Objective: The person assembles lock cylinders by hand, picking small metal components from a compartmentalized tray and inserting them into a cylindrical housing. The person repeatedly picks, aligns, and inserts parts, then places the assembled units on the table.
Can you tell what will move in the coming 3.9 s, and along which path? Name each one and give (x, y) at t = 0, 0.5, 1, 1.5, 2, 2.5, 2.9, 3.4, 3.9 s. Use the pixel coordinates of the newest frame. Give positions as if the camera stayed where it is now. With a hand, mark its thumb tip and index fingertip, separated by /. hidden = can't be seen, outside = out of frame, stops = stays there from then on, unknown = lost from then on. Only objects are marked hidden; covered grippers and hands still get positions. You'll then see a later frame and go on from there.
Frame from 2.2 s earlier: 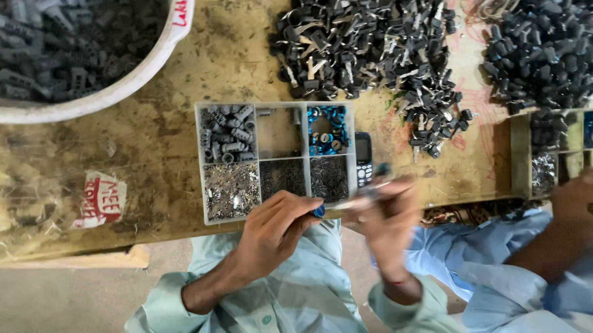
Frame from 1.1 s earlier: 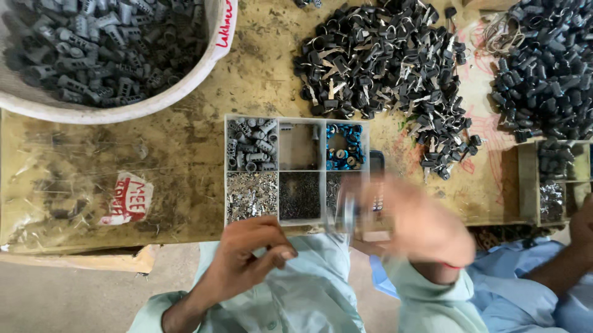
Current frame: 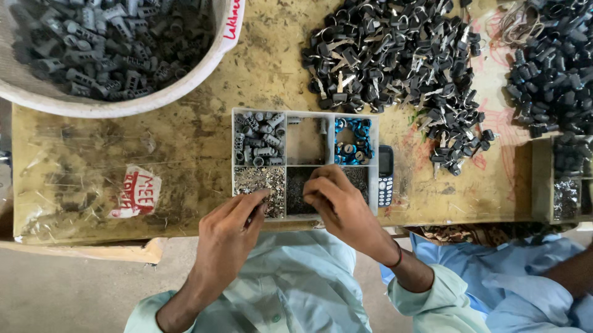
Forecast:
left hand: (262, 211)/(264, 195) (264, 212)/(257, 208) (293, 214)/(290, 207) (309, 214)/(313, 203) (314, 223)/(313, 211) (306, 220)/(307, 210) (316, 220)/(316, 211) (314, 225)/(317, 216) (313, 227)/(315, 220)
right hand: (309, 199)/(310, 191) (321, 194)/(322, 193) (326, 198)/(320, 201) (327, 209)/(318, 213) (325, 216)/(331, 204) (354, 197)/(358, 191) (349, 204)/(351, 198) (331, 226)/(331, 221) (328, 225)/(329, 219)

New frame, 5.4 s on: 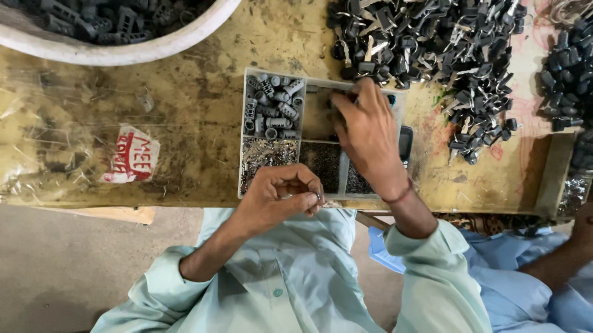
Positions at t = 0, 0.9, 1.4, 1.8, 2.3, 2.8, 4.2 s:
grey slotted lock cylinder: (351, 96) (337, 191) (331, 198) (332, 196) (328, 199) (333, 192) (324, 190)
blue lock face cap: hidden hidden hidden hidden (380, 120) (374, 147) (322, 191)
left hand: (311, 198)/(315, 196) (316, 204)/(320, 201) (322, 206)/(314, 207) (331, 211)/(326, 186) (324, 202)/(327, 195) (322, 202)/(329, 195) (322, 198)/(328, 181)
right hand: (338, 118)/(339, 96) (344, 189)/(335, 175) (345, 200)/(332, 188) (335, 197)/(343, 175) (378, 120)/(382, 115) (381, 151)/(373, 141) (487, 137)/(493, 135)

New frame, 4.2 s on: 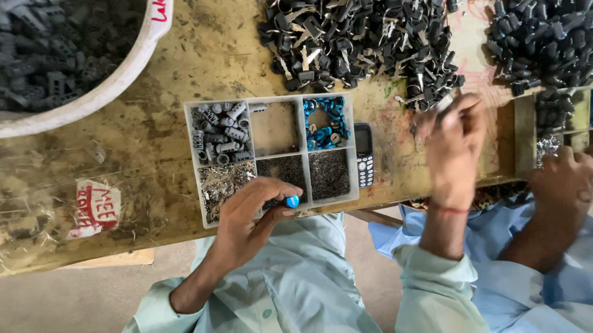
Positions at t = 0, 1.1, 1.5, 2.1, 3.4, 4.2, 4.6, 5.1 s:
grey slotted lock cylinder: (290, 201) (307, 246) (378, 138) stops
blue lock face cap: (293, 201) hidden hidden (376, 140) stops
black-headed keys on a ring: (446, 111) (314, 247) (383, 156) stops
left hand: (291, 209)/(290, 192) (308, 253)/(310, 238) (247, 204)/(249, 190) (229, 212)/(223, 204) (277, 202)/(276, 193) (286, 204)/(285, 192) (284, 207)/(285, 194) (280, 207)/(279, 199)
right hand: (437, 117)/(444, 114) (324, 251)/(310, 218) (401, 160)/(400, 133) (278, 199)/(281, 187) (299, 196)/(300, 192) (306, 198)/(304, 199) (305, 196)/(298, 199) (302, 197)/(299, 187)

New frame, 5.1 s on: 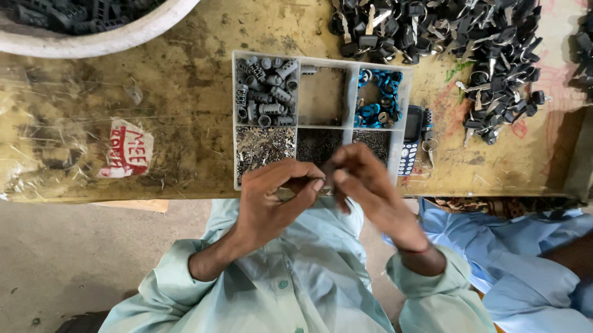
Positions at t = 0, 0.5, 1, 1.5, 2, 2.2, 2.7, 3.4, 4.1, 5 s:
grey slotted lock cylinder: (309, 69) (309, 69) (309, 69) (309, 69) (309, 69) (309, 69) (310, 70) (321, 162) (334, 188) (327, 188)
left hand: (314, 181)/(315, 173) (318, 189)/(320, 179) (326, 190)/(328, 181) (326, 193)/(327, 181) (326, 192)/(329, 185) (324, 193)/(325, 186) (306, 184)/(308, 184) (308, 180)/(314, 176) (324, 192)/(317, 194) (328, 198)/(325, 183)
right hand: (338, 175)/(336, 163) (365, 168)/(369, 161) (371, 169)/(373, 159) (341, 195)/(346, 185) (342, 190)/(348, 183) (334, 192)/(335, 184) (319, 93)/(319, 77) (345, 164)/(321, 146) (355, 185)/(338, 175) (352, 196)/(341, 173)

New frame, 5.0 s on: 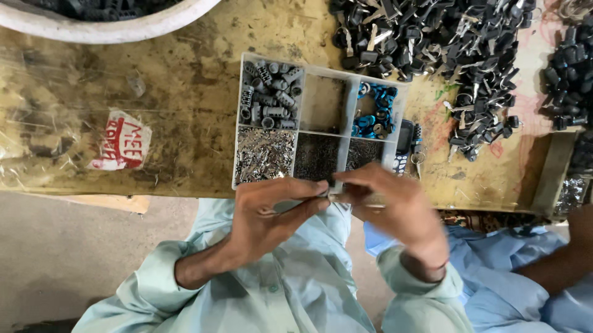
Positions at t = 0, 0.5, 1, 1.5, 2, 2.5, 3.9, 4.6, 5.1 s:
grey slotted lock cylinder: (417, 134) (417, 134) (417, 134) (417, 134) (417, 134) (417, 134) (337, 176) (321, 175) (374, 249)
grey slotted lock cylinder: (324, 191) (336, 198) (331, 188) (330, 189) (339, 193) (330, 208) (332, 203) (321, 202) (360, 239)
blue lock face cap: (417, 142) (417, 142) (417, 142) (417, 142) (417, 142) (417, 142) (337, 179) (322, 179) hidden
blue lock face cap: hidden hidden hidden (380, 111) (345, 193) (331, 209) (331, 203) (327, 200) hidden
black-headed keys on a ring: (418, 158) (418, 158) (418, 158) (418, 158) (418, 158) (418, 158) (344, 197) (332, 188) (369, 240)
left hand: (322, 202)/(322, 187) (328, 203)/(333, 192) (322, 193)/(323, 185) (321, 190)/(325, 186) (321, 205)/(332, 194) (321, 214)/(337, 191) (324, 211)/(328, 198) (323, 208)/(325, 194) (309, 212)/(308, 212)
right hand: (345, 202)/(336, 179) (382, 128)/(383, 122) (376, 121)/(379, 111) (388, 114)/(387, 110) (355, 202)/(350, 185) (336, 208)/(338, 186) (344, 199)/(361, 195) (317, 212)/(341, 186) (367, 246)/(354, 203)

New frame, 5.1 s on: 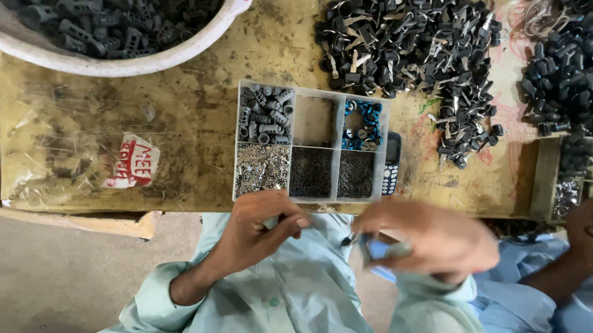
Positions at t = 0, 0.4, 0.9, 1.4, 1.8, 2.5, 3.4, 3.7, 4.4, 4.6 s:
left hand: (305, 221)/(304, 221) (266, 192)/(260, 187) (263, 190)/(258, 184) (302, 198)/(306, 189) (305, 205)/(311, 195) (306, 201)/(305, 195) (312, 203)/(317, 202) (313, 208)/(313, 203) (306, 219)/(312, 213) (307, 209)/(310, 203)
right hand: (361, 251)/(344, 207) (317, 193)/(316, 180) (309, 187)/(311, 179) (318, 201)/(315, 200) (320, 208)/(317, 203) (360, 188)/(362, 175) (326, 211)/(331, 205) (321, 211)/(324, 202) (323, 221)/(321, 212) (321, 178)/(320, 165)

